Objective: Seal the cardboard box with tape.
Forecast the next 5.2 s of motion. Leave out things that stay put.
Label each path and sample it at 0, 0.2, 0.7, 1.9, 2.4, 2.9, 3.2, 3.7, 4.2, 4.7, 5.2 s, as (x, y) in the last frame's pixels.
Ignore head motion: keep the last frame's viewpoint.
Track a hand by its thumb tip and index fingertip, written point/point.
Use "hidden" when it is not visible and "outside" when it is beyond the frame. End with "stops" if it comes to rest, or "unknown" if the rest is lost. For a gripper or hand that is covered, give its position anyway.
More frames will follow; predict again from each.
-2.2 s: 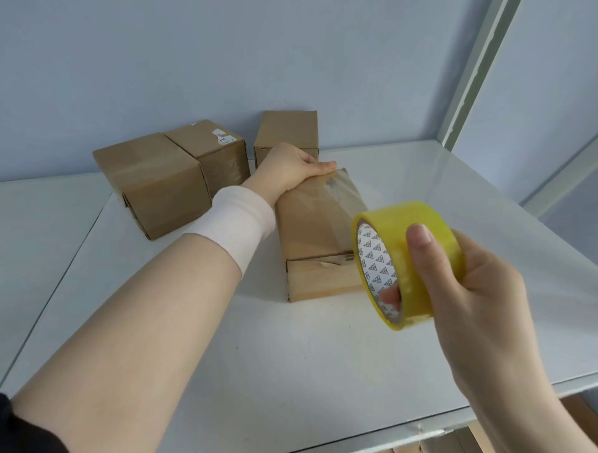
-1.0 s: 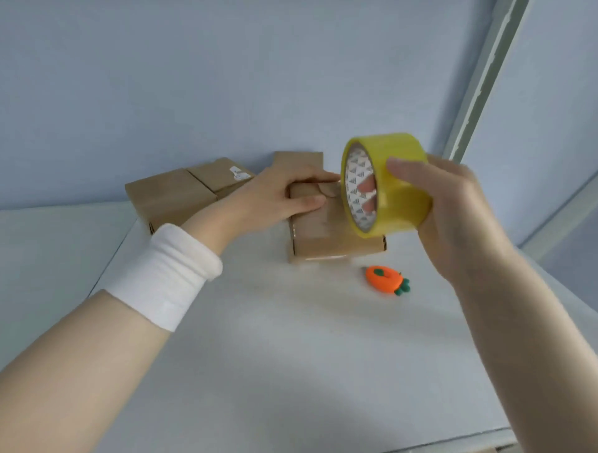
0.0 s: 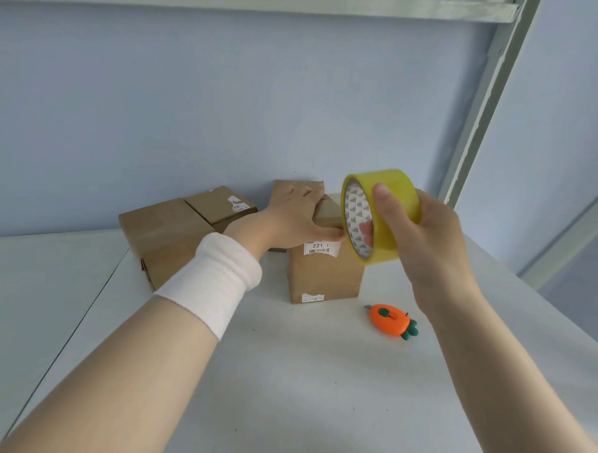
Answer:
yellow tape roll: (379, 216) (385, 250) (400, 204) (364, 237) (410, 298) (404, 375) (405, 365) (361, 188) (338, 182) (385, 283) (399, 225)
cardboard box with white labels: (325, 254) (324, 253) (351, 266) (344, 304) (338, 300) (340, 295) (344, 296) (331, 269) (322, 269) (319, 266) (345, 277)
left hand: (344, 234)/(322, 188) (341, 239)/(321, 189) (352, 213)/(347, 201) (311, 226)/(308, 239) (308, 227)/(304, 247) (310, 225)/(308, 237) (360, 330)/(361, 269) (310, 213)/(317, 203) (310, 207)/(303, 222) (307, 206)/(307, 219) (321, 213)/(329, 206)
right hand: (373, 183)/(368, 216) (379, 222)/(373, 240) (395, 152)/(390, 189) (365, 227)/(355, 240) (433, 265)/(397, 282) (392, 340)/(389, 362) (399, 321)/(385, 343) (360, 154)/(343, 174) (339, 162)/(332, 177) (383, 238)/(378, 266) (410, 169)/(387, 209)

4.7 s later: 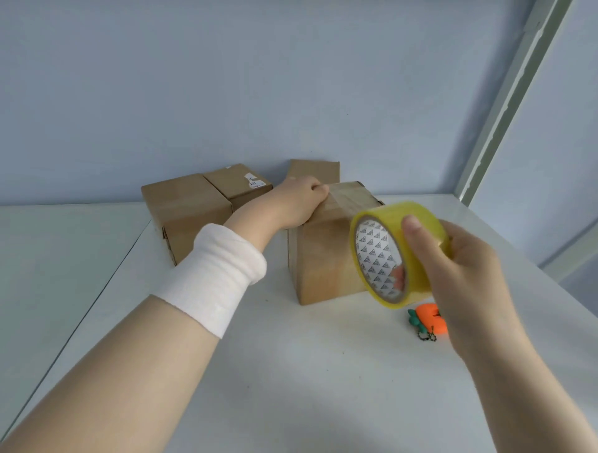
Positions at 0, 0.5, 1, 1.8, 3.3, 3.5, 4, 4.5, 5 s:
yellow tape roll: (399, 254) (418, 193) (357, 202) (419, 300) (376, 320) (381, 323) (368, 311) (372, 315) (375, 315)
cardboard box with white labels: (333, 243) (359, 250) (351, 287) (339, 283) (329, 244) (333, 234) stops
orange carrot-shaped cutter: (430, 319) (430, 319) (430, 319) (430, 319) (430, 319) (430, 319) (430, 319) (428, 315) (413, 257)
left hand: (324, 182)/(322, 196) (338, 186)/(346, 180) (326, 213)/(320, 236) (321, 213)/(314, 235) (374, 237)/(363, 216) (343, 242)/(328, 266) (353, 263)/(358, 272) (361, 263)/(357, 268) (359, 263)/(360, 271)
right hand: (400, 209)/(393, 239) (432, 135)/(406, 177) (353, 184)/(340, 206) (422, 234)/(402, 284) (367, 284)/(361, 302) (366, 286)/(359, 303) (410, 316)/(418, 287) (418, 299)/(435, 287) (390, 257)/(392, 239)

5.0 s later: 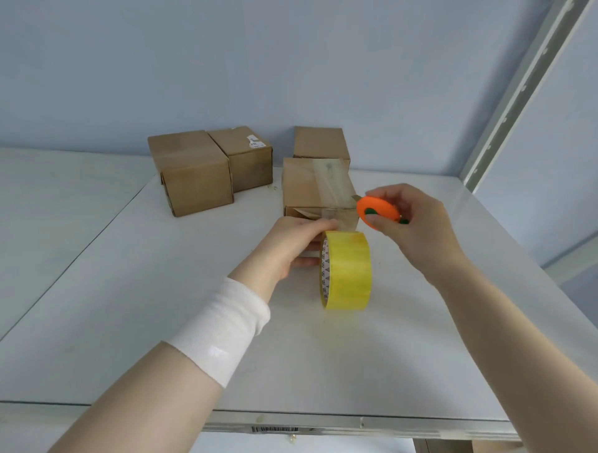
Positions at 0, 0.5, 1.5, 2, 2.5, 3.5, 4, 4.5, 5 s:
yellow tape roll: (346, 270) (347, 270) (333, 285) (246, 275) (207, 259) (191, 220) stops
cardboard box with white labels: (319, 192) (319, 192) (319, 192) (319, 192) (319, 192) (318, 201) (354, 245) (354, 242) (352, 249)
orange carrot-shaped cutter: (379, 211) (349, 211) (357, 188) (245, 202) (194, 193) (216, 208) (225, 214) stops
left hand: (338, 222)/(338, 229) (337, 221)/(337, 228) (329, 229)/(338, 231) (232, 216)/(241, 223) (196, 230)/(188, 218) (260, 180)/(258, 167) (359, 207)/(355, 183) (314, 182)/(302, 162) (343, 203)/(325, 178)
right hand: (365, 217)/(367, 198) (339, 220)/(330, 207) (337, 187)/(342, 172) (220, 213)/(220, 189) (168, 195)/(162, 172) (297, 219)/(288, 186) (363, 202)/(352, 176) (387, 188)/(370, 187) (350, 204)/(344, 180)

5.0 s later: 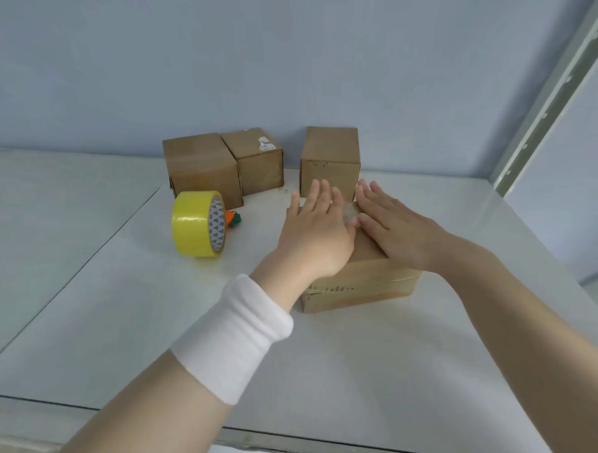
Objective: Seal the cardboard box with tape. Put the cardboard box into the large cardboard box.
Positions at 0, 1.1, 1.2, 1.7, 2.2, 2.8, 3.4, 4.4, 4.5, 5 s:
cardboard box with white labels: (360, 260) (359, 243) (359, 244) (356, 254) (359, 245) (362, 255) (380, 254) hidden hidden outside
left hand: (350, 211)/(333, 183) (316, 207)/(295, 185) (319, 206)/(295, 186) (354, 200)/(350, 172) (324, 194)/(304, 199) (315, 204)/(308, 209) (338, 215)/(341, 201) unknown
right hand: (358, 212)/(354, 185) (414, 209)/(385, 214) (411, 212)/(390, 206) (367, 202)/(363, 173) (394, 200)/(391, 210) (424, 224)/(388, 230) (437, 236)/(418, 214) unknown

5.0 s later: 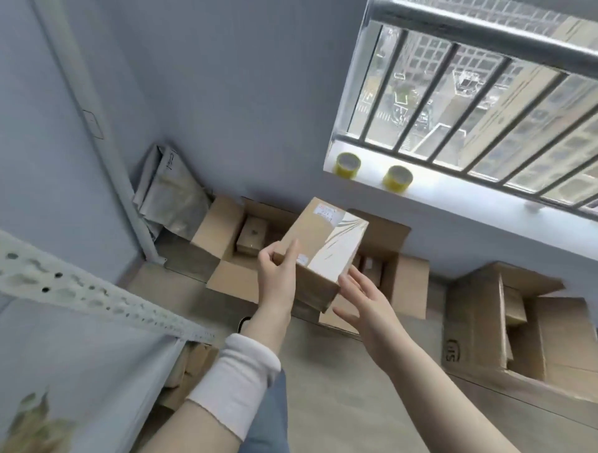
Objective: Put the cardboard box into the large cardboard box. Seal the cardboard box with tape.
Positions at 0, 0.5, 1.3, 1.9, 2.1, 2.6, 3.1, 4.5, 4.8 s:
cardboard box with white labels: (320, 252) (281, 224) (289, 241) (289, 241) (289, 241) (289, 241) hidden hidden hidden
left hand: (296, 237)/(287, 243) (267, 234)/(266, 236) (280, 249)/(275, 246) (264, 248)/(267, 251) (258, 255)/(262, 256) (209, 315)/(218, 303) unknown
right hand: (335, 275)/(343, 259) (288, 241)/(285, 232) (293, 252)/(296, 255) (290, 251)/(291, 259) (299, 250)/(300, 256) (279, 289)/(276, 290) unknown

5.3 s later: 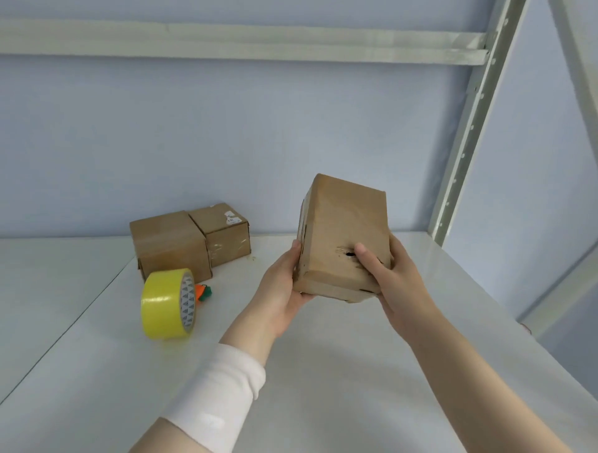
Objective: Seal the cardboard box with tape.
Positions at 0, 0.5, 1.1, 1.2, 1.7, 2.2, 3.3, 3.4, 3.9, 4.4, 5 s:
yellow tape roll: (168, 304) (168, 304) (168, 304) (168, 304) (168, 304) (168, 304) (175, 361) (174, 346) (214, 267) (276, 268) (288, 261)
orange carrot-shaped cutter: (202, 292) (202, 292) (202, 292) (202, 292) (202, 292) hidden (205, 288) (213, 270) (345, 202) (377, 332) hidden
cardboard box with a torn hole: (343, 238) (309, 248) (286, 261) (294, 270) (299, 315) (301, 320) (287, 328) stops
left hand: (299, 242)/(325, 249) (294, 260)/(269, 232) (250, 259)/(240, 235) (250, 263)/(244, 248) (277, 277)/(264, 272) (234, 258)/(234, 244) (158, 304)/(151, 318) (160, 289)/(140, 310) (200, 205)/(172, 224) (261, 212)/(252, 223) (272, 231)/(265, 225)
right hand: (350, 249)/(364, 221) (334, 268)/(336, 238) (330, 266)/(330, 236) (335, 272)/(327, 246) (312, 276)/(311, 261) (318, 270)/(335, 259) (153, 291)/(147, 283) (159, 275)/(159, 266) (324, 194)/(318, 198) (369, 321)/(379, 312) (275, 237)/(272, 248)

